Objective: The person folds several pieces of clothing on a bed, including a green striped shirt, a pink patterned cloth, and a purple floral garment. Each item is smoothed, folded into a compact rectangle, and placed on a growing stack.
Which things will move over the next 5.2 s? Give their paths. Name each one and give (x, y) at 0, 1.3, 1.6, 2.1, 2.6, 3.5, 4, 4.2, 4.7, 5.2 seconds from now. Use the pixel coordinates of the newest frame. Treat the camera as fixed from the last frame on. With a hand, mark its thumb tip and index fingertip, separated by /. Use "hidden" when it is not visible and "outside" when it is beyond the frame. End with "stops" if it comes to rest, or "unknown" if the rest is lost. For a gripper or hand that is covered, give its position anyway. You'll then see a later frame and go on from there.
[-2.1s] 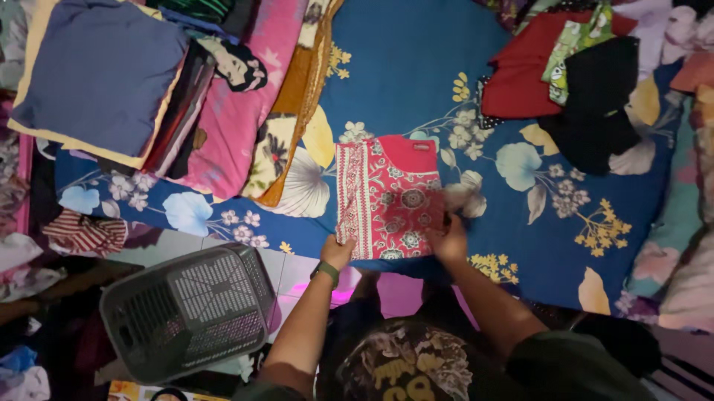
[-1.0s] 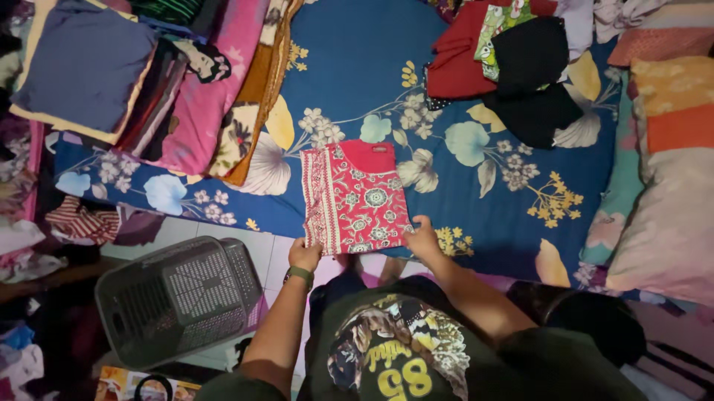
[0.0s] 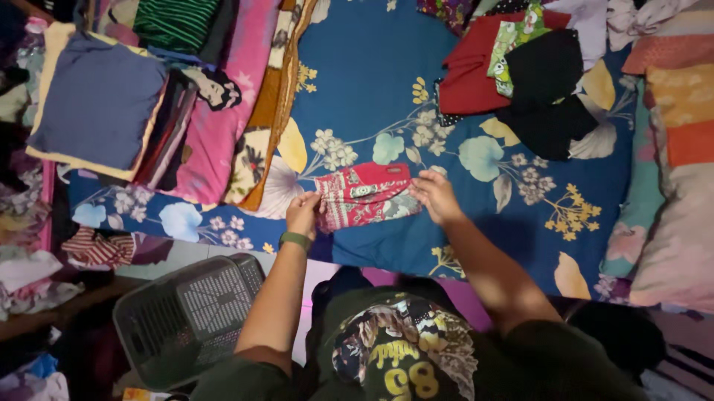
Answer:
pink patterned cloth: (366, 196) (367, 183) (359, 189) (352, 187) (373, 202) (378, 243) (323, 212) (289, 184) (253, 132) outside
left hand: (317, 194)/(316, 194) (346, 204)/(346, 204) (348, 207)/(349, 200) (341, 200)/(342, 190) (346, 227)/(347, 209) (348, 262)/(341, 237) (298, 235)/(296, 215) (263, 209)/(263, 192) (236, 162)/(241, 151) (134, 53)/(122, 38)
right hand: (419, 181)/(420, 174) (411, 185)/(402, 183) (407, 178)/(392, 178) (396, 177)/(385, 173) (409, 181)/(390, 171) (418, 196)/(395, 189) (369, 169)/(348, 166) (334, 149)/(316, 147) (305, 111)/(291, 110) outside

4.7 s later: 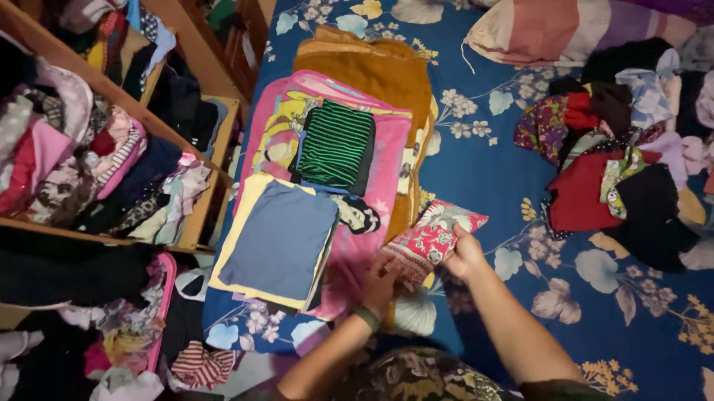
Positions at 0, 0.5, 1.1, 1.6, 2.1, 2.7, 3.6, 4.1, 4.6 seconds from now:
pink patterned cloth: (431, 242) (360, 152) (335, 144) (340, 136) (340, 137) (340, 140) (327, 141) stops
left hand: (398, 265)/(396, 255) (347, 179)/(335, 168) (348, 180)/(320, 167) (335, 147)/(317, 131) (337, 156)/(318, 139) (336, 157)/(318, 145) (340, 162)/(325, 143) (398, 225)/(392, 206) (467, 281)/(465, 262)
right hand: (455, 223)/(438, 222) (390, 125)/(373, 126) (352, 152)/(366, 137) (344, 144)/(353, 124) (338, 155)/(344, 134) (335, 155)/(341, 135) (386, 204)/(391, 186) (414, 233)/(415, 222) (496, 293)/(499, 271)

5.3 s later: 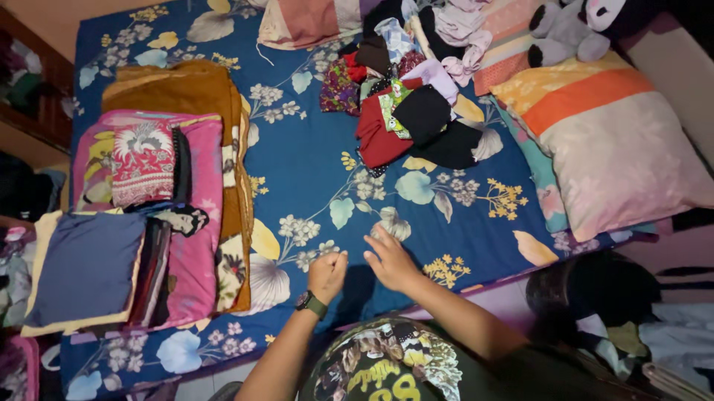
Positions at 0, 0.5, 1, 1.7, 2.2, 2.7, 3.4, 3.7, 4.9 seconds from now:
purple floral pants: (338, 89) (338, 89) (338, 89) (338, 89) (338, 89) (338, 89) (330, 91) (322, 111) (293, 210)
left hand: (345, 254)/(339, 268) (343, 254)/(342, 248) (312, 248)/(313, 244) (308, 218)/(311, 219) (303, 175)/(300, 170) (295, 164)/(292, 160) (291, 177)/(289, 175) (293, 176)/(291, 174) (279, 185)/(286, 179)
right hand: (367, 255)/(367, 237) (362, 260)/(362, 244) (310, 277)/(311, 262) (315, 233)/(323, 231) (337, 171)/(338, 160) (334, 129)/(339, 118) (335, 101)/(335, 103) (322, 139)/(317, 139) (306, 180)/(295, 199)

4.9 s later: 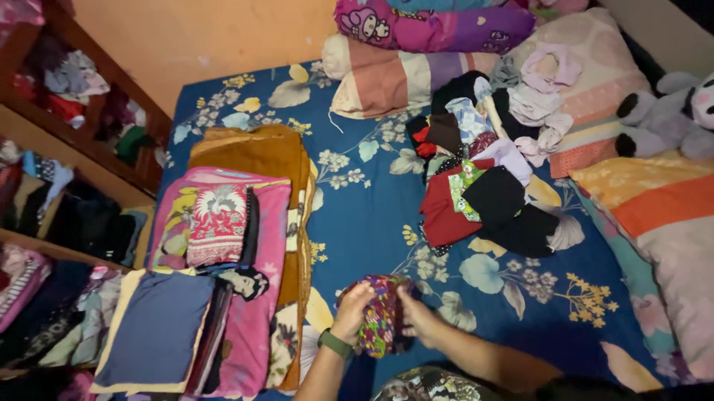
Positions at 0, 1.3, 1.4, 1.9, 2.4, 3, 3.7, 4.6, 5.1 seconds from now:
purple floral pants: (379, 314) (521, 369) (529, 380) outside outside outside outside outside outside
left hand: (372, 291)/(380, 285) outside outside outside outside outside outside outside outside
right hand: (400, 287)/(384, 304) outside outside outside outside outside outside outside outside

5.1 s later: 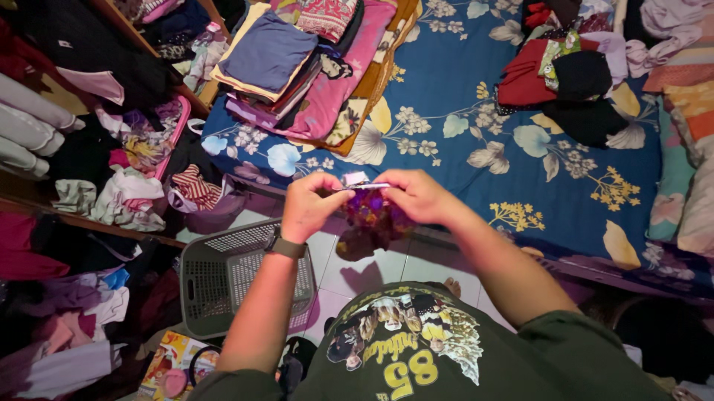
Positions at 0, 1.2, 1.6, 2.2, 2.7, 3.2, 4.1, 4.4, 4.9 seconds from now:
purple floral pants: (371, 216) (401, 177) (404, 165) (401, 174) (406, 178) (414, 176) (454, 166) (486, 185) (484, 223)
left hand: (351, 193)/(341, 193) (322, 170)/(303, 161) (282, 131)/(288, 128) (291, 152)/(286, 152) (322, 160)/(304, 161) (300, 148)/(309, 142) (328, 147)/(339, 133) (374, 156)/(379, 155) (455, 166)/(467, 162)
right hand: (385, 192)/(375, 190) (503, 128)/(528, 115) (507, 133)/(522, 115) (508, 138)/(532, 124) (508, 137)/(509, 104) (519, 145)/(529, 139) (591, 110)/(585, 94) (620, 90)/(638, 81) (477, 144)/(467, 133)

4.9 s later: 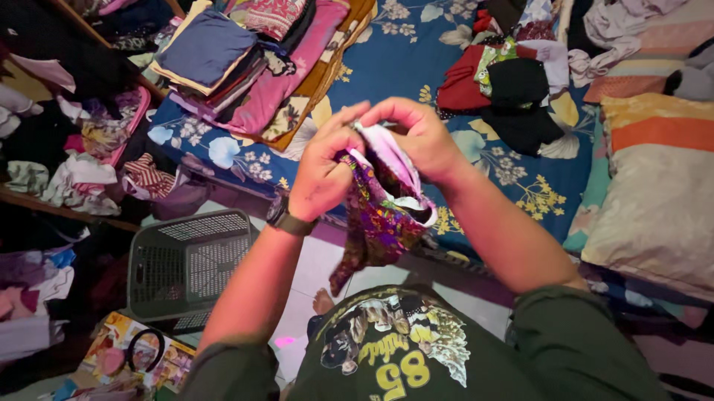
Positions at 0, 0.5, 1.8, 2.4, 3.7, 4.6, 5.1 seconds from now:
purple floral pants: (379, 212) (322, 191) (219, 197) (233, 192) (333, 118) (395, 107) (387, 104)
left hand: (352, 155)/(360, 151) (302, 165)/(307, 158) (205, 174)/(215, 167) (189, 175)/(197, 167) (266, 89)/(275, 72) (360, 72)/(369, 48) (362, 70)/(372, 53)
right hand: (373, 135)/(366, 124) (338, 197)/(333, 177) (236, 222)/(213, 179) (277, 174)/(280, 166) (419, 82)/(444, 39) (449, 70)/(457, 54) (433, 75)/(437, 65)

